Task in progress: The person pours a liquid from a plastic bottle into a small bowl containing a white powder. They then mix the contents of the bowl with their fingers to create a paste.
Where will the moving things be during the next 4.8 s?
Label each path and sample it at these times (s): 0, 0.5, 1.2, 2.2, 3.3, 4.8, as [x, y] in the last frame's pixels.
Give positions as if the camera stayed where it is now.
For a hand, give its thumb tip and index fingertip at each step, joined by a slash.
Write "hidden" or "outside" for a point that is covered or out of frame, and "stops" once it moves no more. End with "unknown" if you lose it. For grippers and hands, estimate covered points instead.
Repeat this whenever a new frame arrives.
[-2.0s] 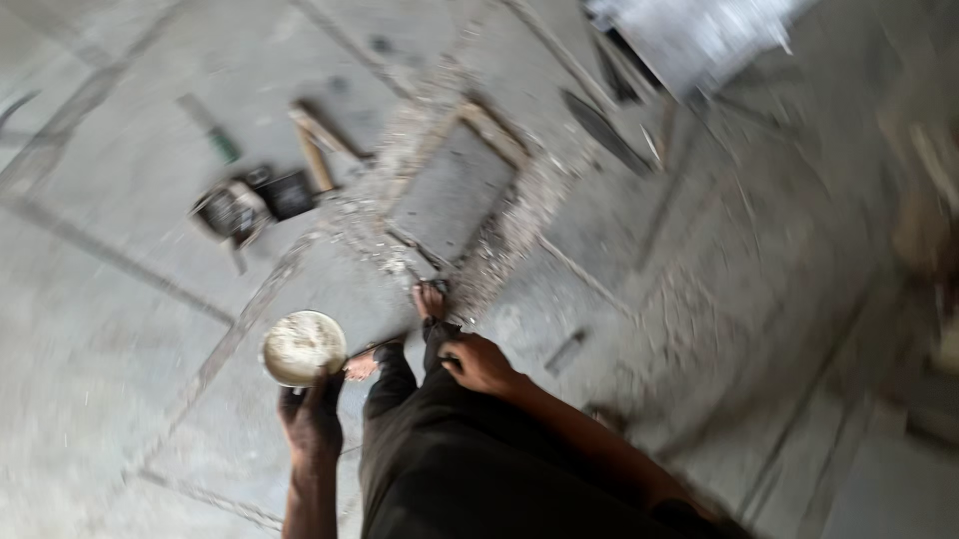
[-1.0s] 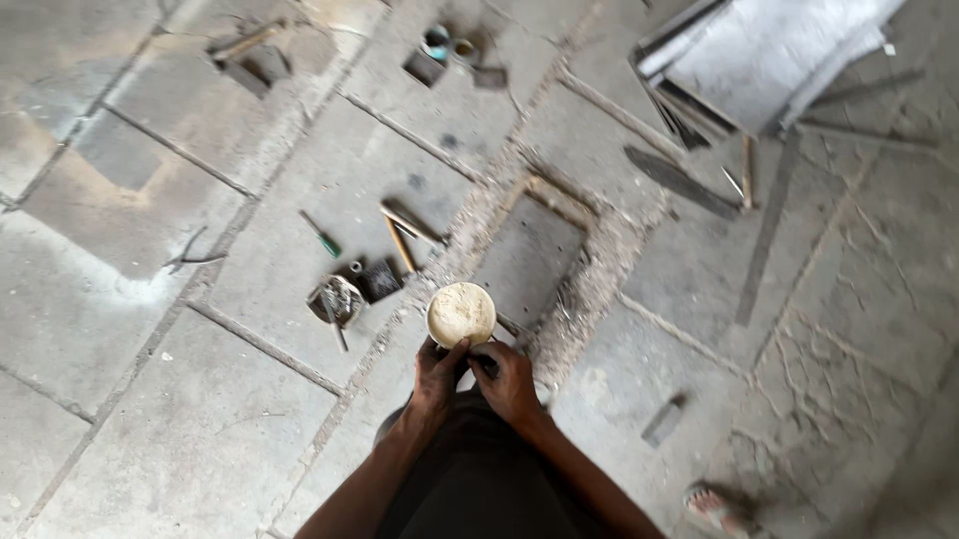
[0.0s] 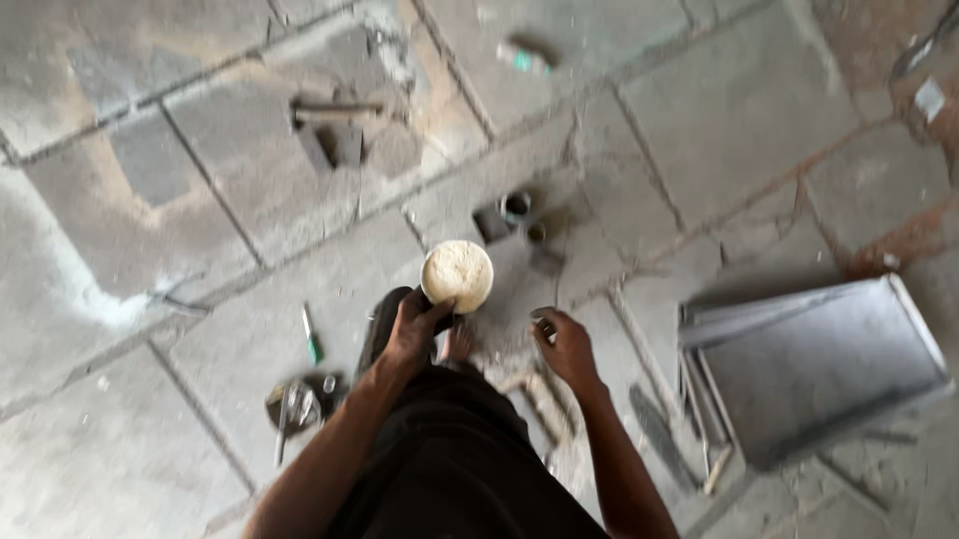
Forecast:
small round bowl of powder: [457, 277] [449, 51] [465, 70] outside outside outside
plastic bottle with green label: [524, 58] [524, 58] [517, 63] outside outside outside
small metal strip: [541, 314] [551, 163] hidden hidden hidden hidden
left hand: [453, 301]/[452, 282] [448, 61]/[425, 47] [467, 69]/[450, 72] outside outside outside
right hand: [532, 329]/[534, 317] [548, 165]/[551, 161] [526, 102]/[527, 79] outside outside outside

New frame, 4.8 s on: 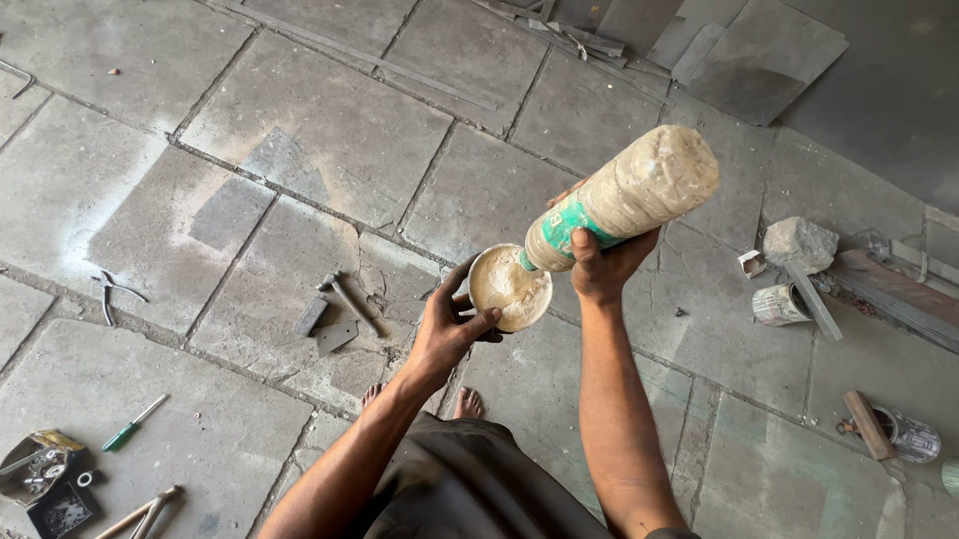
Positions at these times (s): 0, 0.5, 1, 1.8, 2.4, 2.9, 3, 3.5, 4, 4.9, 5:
small round bowl of powder: [509, 287] [511, 287] [506, 288] [506, 291] [504, 297] [499, 295] [498, 293] [490, 285] [494, 288] stops
plastic bottle with green label: [620, 201] [627, 203] [630, 203] [604, 212] [598, 208] [600, 216] [602, 216] [612, 221] [631, 203] [606, 185] [612, 185]
left hand: [503, 313]/[481, 257] [503, 313]/[480, 258] [500, 312]/[478, 259] [499, 316]/[477, 261] [497, 322]/[474, 266] [493, 319]/[472, 264] [491, 319]/[468, 264] [485, 311]/[461, 254] [489, 314]/[465, 258] stops
right hand: [576, 233]/[636, 166] [580, 236]/[641, 166] [584, 236]/[640, 170] [559, 246]/[605, 182] [552, 245]/[607, 177] [552, 251]/[600, 188] [556, 254]/[614, 187] [563, 256]/[612, 191] [582, 234]/[648, 176] [554, 221]/[623, 155] [560, 223]/[633, 155]

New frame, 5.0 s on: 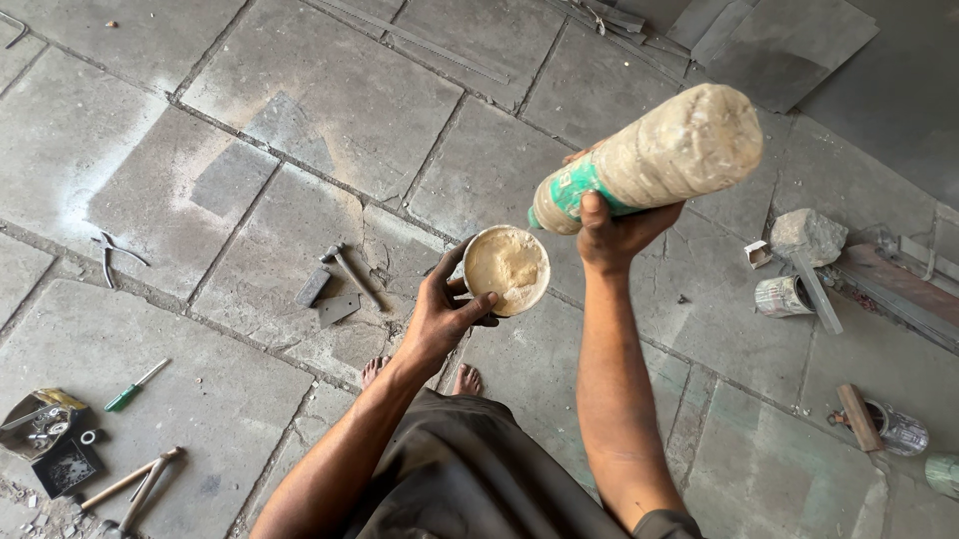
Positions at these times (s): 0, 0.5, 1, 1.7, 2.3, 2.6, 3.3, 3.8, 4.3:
small round bowl of powder: [506, 271] [502, 262] [502, 261] [500, 262] [492, 258] [495, 266] [490, 260] [479, 262] [397, 290]
plastic bottle with green label: [644, 162] [661, 186] [632, 201] [639, 180] [649, 179] [640, 164] [645, 181] [631, 179] [538, 242]
left hand: [499, 296]/[475, 240] [496, 289]/[472, 230] [496, 286]/[474, 229] [493, 288]/[470, 231] [485, 283]/[462, 227] [488, 292]/[465, 233] [483, 287]/[460, 231] [474, 289]/[448, 235] [402, 317]/[359, 279]
right hand: [587, 200]/[668, 132] [599, 217]/[677, 155] [568, 235]/[639, 167] [573, 216]/[655, 148] [588, 213]/[661, 149] [576, 200]/[664, 135] [581, 216]/[670, 148] [640, 174]/[649, 171] [541, 212]/[529, 222]

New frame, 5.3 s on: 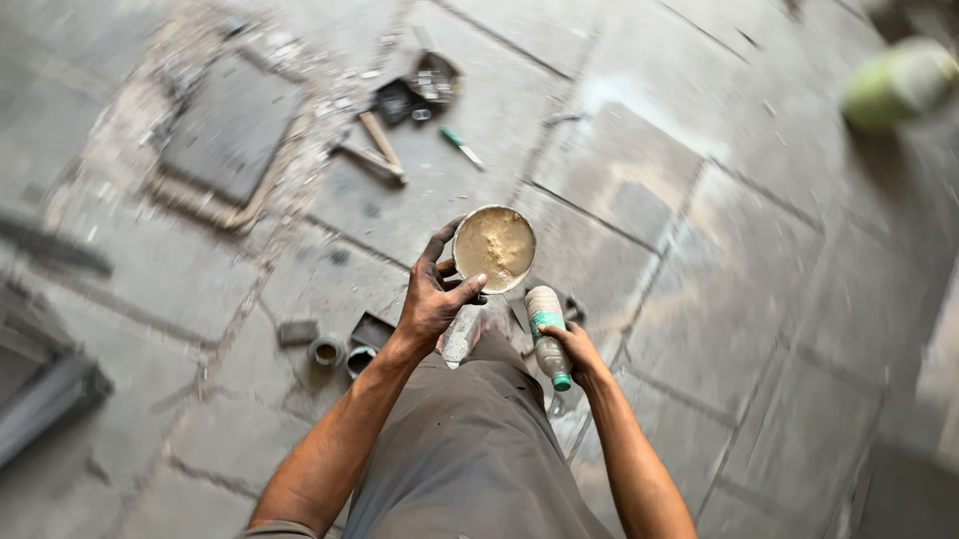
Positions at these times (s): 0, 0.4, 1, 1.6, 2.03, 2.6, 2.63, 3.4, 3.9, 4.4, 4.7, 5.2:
small round bowl of powder: [493, 250] [371, 175] [291, 156] [177, 189] [264, 225] [294, 259] [292, 260] [35, 205] outside outside outside outside
plastic bottle with green label: [548, 335] [505, 246] [461, 193] [414, 181] [360, 223] [333, 248] [333, 248] [261, 240] [117, 223] [117, 223] [117, 223] hidden
small metal strip: hidden hidden hidden hidden hidden hidden hidden [147, 159] [27, 175] [39, 179] outside outside
left hand: [486, 279]/[465, 218] [380, 201]/[331, 164] [316, 177]/[244, 167] [186, 198]/[155, 203] [260, 229]/[254, 251] [292, 265]/[290, 289] [290, 265]/[287, 288] [59, 202]/[35, 237] outside outside outside outside
right hand: [543, 325]/[546, 323] [490, 244]/[501, 227] [446, 198]/[451, 177] [392, 190]/[394, 163] [364, 233]/[342, 211] [336, 254]/[314, 242] [336, 255]/[315, 241] [157, 173]/[147, 168] [42, 184]/[11, 174] [45, 188]/[21, 184] outside outside

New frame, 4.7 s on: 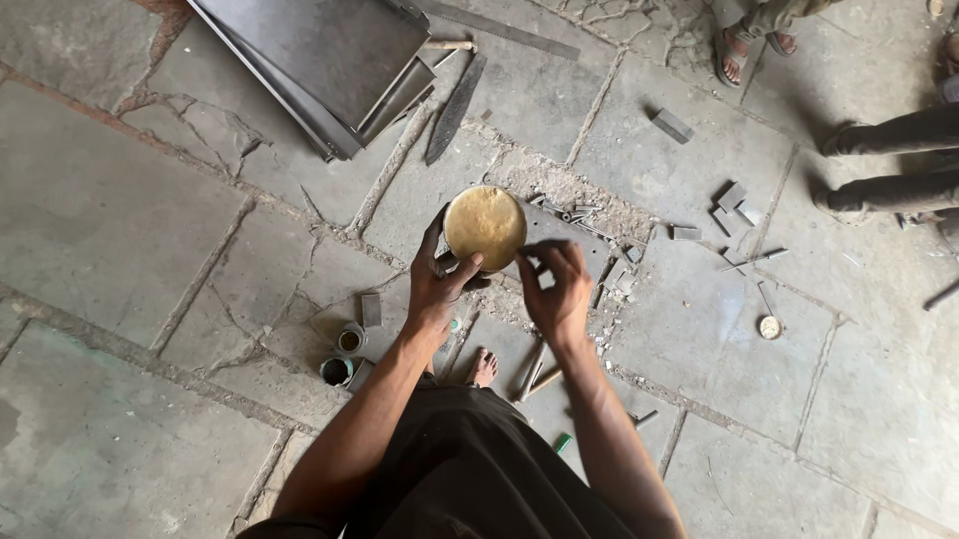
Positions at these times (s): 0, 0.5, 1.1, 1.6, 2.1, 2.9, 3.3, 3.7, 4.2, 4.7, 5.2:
small round bowl of powder: [484, 229] [496, 228] [499, 243] [499, 249] [500, 250] [501, 251] [503, 251] [512, 252] [501, 248] stops
small metal strip: [529, 250] [533, 222] [526, 225] hidden hidden hidden hidden hidden hidden [557, 234] [542, 240]
left hand: [482, 257]/[449, 208] [489, 258]/[471, 217] [490, 273]/[477, 232] [491, 278]/[477, 234] [490, 277]/[480, 235] [493, 280]/[481, 235] [494, 281]/[485, 238] [500, 282]/[490, 236] [491, 277]/[480, 231] [490, 278]/[476, 230] [488, 279]/[470, 229]
right hand: [520, 257]/[524, 253] [529, 234]/[533, 232] [528, 235]/[527, 229] [523, 242]/[524, 231] [529, 239]/[529, 227] [524, 247]/[523, 236] [528, 246]/[525, 232] [534, 238]/[534, 222] [535, 247]/[533, 237] [548, 240]/[552, 233] [541, 249]/[543, 244]

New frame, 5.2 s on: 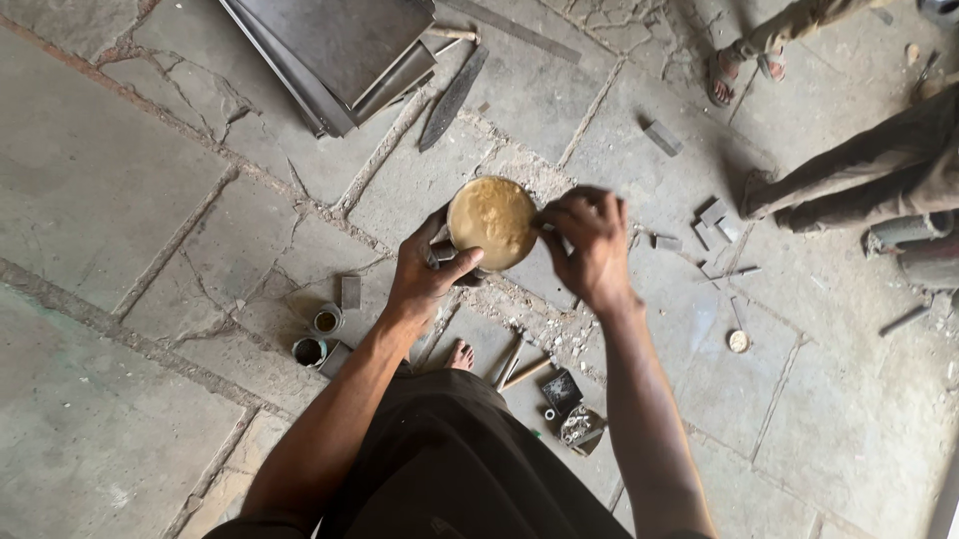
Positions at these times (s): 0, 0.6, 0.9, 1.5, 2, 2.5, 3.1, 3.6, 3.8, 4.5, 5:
small round bowl of powder: [493, 223] [500, 235] [499, 237] [502, 240] [504, 241] [499, 243] [500, 246] [494, 241] [500, 247] [496, 250] [497, 242]
small metal strip: [536, 223] hidden hidden hidden hidden [530, 205] [534, 210] [538, 221] [527, 210] hidden hidden
left hand: [480, 256]/[466, 207] [485, 265]/[479, 216] [488, 266]/[480, 218] [491, 268]/[488, 225] [488, 268]/[485, 229] [482, 267]/[476, 222] [479, 267]/[471, 220] stops
right hand: [535, 232]/[537, 227] [524, 230]/[525, 223] [510, 235]/[510, 218] [508, 229]/[510, 209] [526, 219]/[529, 204] [537, 216]/[538, 205] [545, 221]/[544, 207] [547, 237]/[548, 225] [546, 221]/[548, 209] [512, 231]/[515, 212] [519, 238]/[519, 225]

